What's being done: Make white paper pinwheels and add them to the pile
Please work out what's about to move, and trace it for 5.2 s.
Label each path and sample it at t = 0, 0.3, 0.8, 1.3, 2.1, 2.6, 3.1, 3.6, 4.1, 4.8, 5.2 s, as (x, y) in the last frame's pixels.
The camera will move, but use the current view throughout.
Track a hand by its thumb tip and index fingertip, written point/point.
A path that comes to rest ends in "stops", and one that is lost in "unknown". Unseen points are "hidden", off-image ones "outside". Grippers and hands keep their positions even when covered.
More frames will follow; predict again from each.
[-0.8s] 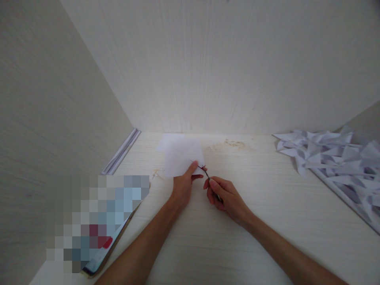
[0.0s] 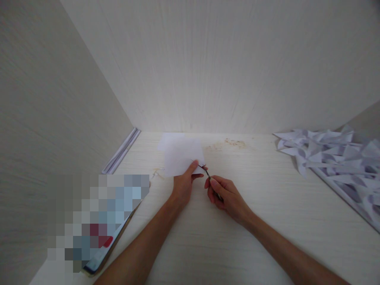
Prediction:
white paper square with diagonal cuts: (184, 157) (184, 156) (189, 156) (202, 158) (210, 165) (201, 161) stops
small metal thread snips: (211, 180) (211, 179) (219, 175) (237, 168) (240, 167) (224, 174) (225, 174) (227, 174) stops
left hand: (199, 160)/(197, 159) (199, 161)/(197, 159) (201, 162)/(197, 166) (200, 160)/(196, 162) (209, 171)/(207, 167) (205, 165)/(197, 157) (206, 166)/(200, 159) (207, 168)/(201, 160) stops
right hand: (209, 179)/(207, 189) (209, 178)/(206, 188) (207, 181)/(210, 180) (221, 170)/(225, 174) (223, 170)/(231, 181) (210, 182)/(212, 183) (208, 182)/(212, 185) (209, 180)/(216, 186) (211, 176)/(217, 187) (211, 175)/(220, 185) (211, 177)/(219, 184)

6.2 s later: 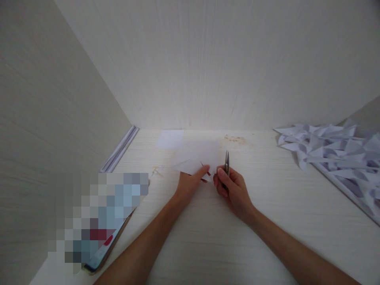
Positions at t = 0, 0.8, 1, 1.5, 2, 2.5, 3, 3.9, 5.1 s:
white paper square with diagonal cuts: (198, 158) (184, 154) (184, 154) (184, 154) (199, 156) (209, 151) (208, 158) (198, 152) (203, 155)
small metal thread snips: (227, 166) (210, 176) (210, 177) (210, 176) (221, 175) (239, 163) (240, 162) (227, 167) (227, 168)
left hand: (209, 165)/(208, 168) (197, 156)/(197, 158) (198, 157)/(198, 159) (198, 157)/(197, 158) (210, 165)/(206, 165) (200, 157)/(198, 158) (210, 171)/(209, 162) (206, 161)/(204, 162) (212, 167)/(208, 163)
right hand: (217, 168)/(216, 175) (207, 177)/(204, 186) (208, 177)/(204, 185) (207, 177)/(205, 186) (205, 180)/(208, 182) (222, 166)/(224, 171) (230, 166)/(233, 172) (210, 176)/(212, 175) (211, 173)/(218, 181)

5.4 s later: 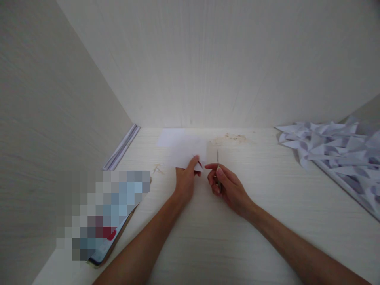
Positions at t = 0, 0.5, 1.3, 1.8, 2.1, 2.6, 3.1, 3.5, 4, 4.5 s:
white paper square with diagonal cuts: (188, 150) (183, 151) (183, 151) (196, 147) (202, 147) (208, 152) (214, 149) (214, 156) (204, 153) (197, 154)
small metal thread snips: (218, 169) (210, 177) (209, 175) (226, 168) (225, 168) (230, 168) (244, 160) (250, 162) (225, 167) (227, 165)
left hand: (199, 156)/(196, 159) (194, 154)/(193, 154) (195, 154)/(193, 155) (204, 158)/(203, 163) (211, 163)/(208, 164) (216, 167)/(212, 170) (203, 157)/(200, 160) (214, 169)/(212, 170) (213, 164)/(212, 160) (207, 160)/(202, 155)
right hand: (215, 167)/(208, 170) (207, 174)/(202, 184) (205, 176)/(203, 184) (208, 174)/(213, 175) (206, 177)/(212, 181) (210, 177)/(214, 174) (224, 163)/(232, 167) (229, 160)/(234, 163) (211, 172)/(218, 180) (211, 173)/(214, 173)

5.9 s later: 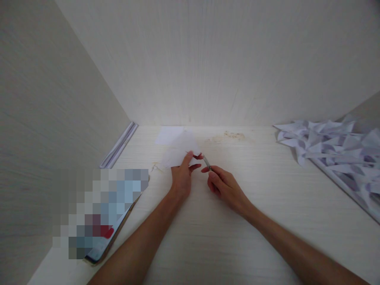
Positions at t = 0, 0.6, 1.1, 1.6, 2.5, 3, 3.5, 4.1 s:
white paper square with diagonal cuts: (181, 150) (184, 149) (185, 149) (180, 148) (168, 149) (168, 148) (198, 155) (202, 156)
small metal thread snips: (210, 167) (210, 169) (210, 169) (206, 170) (209, 134) (209, 135) (216, 132) (216, 132)
left hand: (194, 151)/(194, 151) (197, 153)/(198, 154) (198, 153)/(198, 154) (195, 152)/(194, 152) (183, 150)/(184, 152) (184, 150)/(184, 152) (207, 162)/(205, 166) (208, 165)/(206, 163)
right hand: (208, 171)/(203, 175) (208, 171)/(204, 178) (209, 171)/(205, 180) (207, 173)/(203, 178) (208, 138)/(206, 138) (208, 137)/(204, 135) (219, 165)/(214, 174) (210, 173)/(209, 174)

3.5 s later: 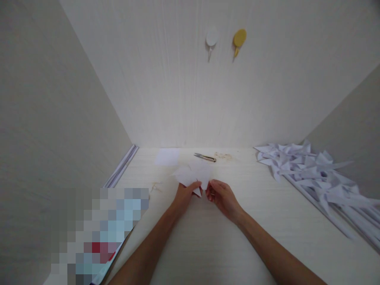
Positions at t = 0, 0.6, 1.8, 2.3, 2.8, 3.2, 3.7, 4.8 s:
white paper square with diagonal cuts: (193, 175) (196, 176) (198, 171) (202, 170) (201, 169) (202, 169) (196, 171) (199, 172)
left hand: (201, 181)/(199, 184) (202, 183)/(200, 181) (196, 175)/(195, 176) (204, 181)/(202, 181) (204, 181)/(202, 186) (205, 182)/(204, 176) (202, 179)/(194, 167) (192, 171)/(193, 171)
right hand: (210, 183)/(206, 191) (203, 190)/(202, 191) (203, 187)/(204, 187) (217, 174)/(221, 173) (204, 185)/(203, 195) (202, 191)/(202, 189) (202, 188)/(202, 192) (200, 189)/(204, 195)

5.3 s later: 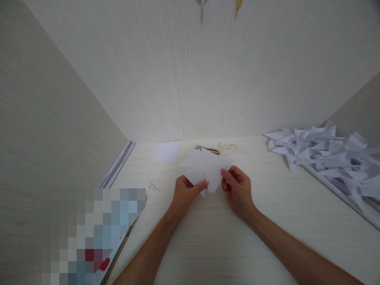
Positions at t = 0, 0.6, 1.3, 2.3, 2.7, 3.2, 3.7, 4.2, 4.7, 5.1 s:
white paper square with diagonal cuts: (205, 169) (198, 169) (193, 170) (204, 161) (202, 169) (194, 166) (191, 168) (187, 167) (191, 169) (197, 170)
left hand: (207, 181)/(204, 176) (202, 176)/(200, 177) (197, 172)/(194, 169) (191, 169)/(188, 170) (205, 179)/(202, 172) (203, 177)/(197, 166) (201, 177)/(194, 167) (196, 173)/(188, 161) (188, 167)/(182, 161) (194, 169)/(191, 165)
right hand: (220, 170)/(225, 177) (203, 186)/(204, 197) (202, 189)/(204, 192) (212, 177)/(215, 180) (218, 172)/(219, 177) (202, 187)/(200, 193) (202, 189)/(201, 198) (203, 190)/(200, 195) (206, 186)/(209, 190) (204, 188)/(204, 186)

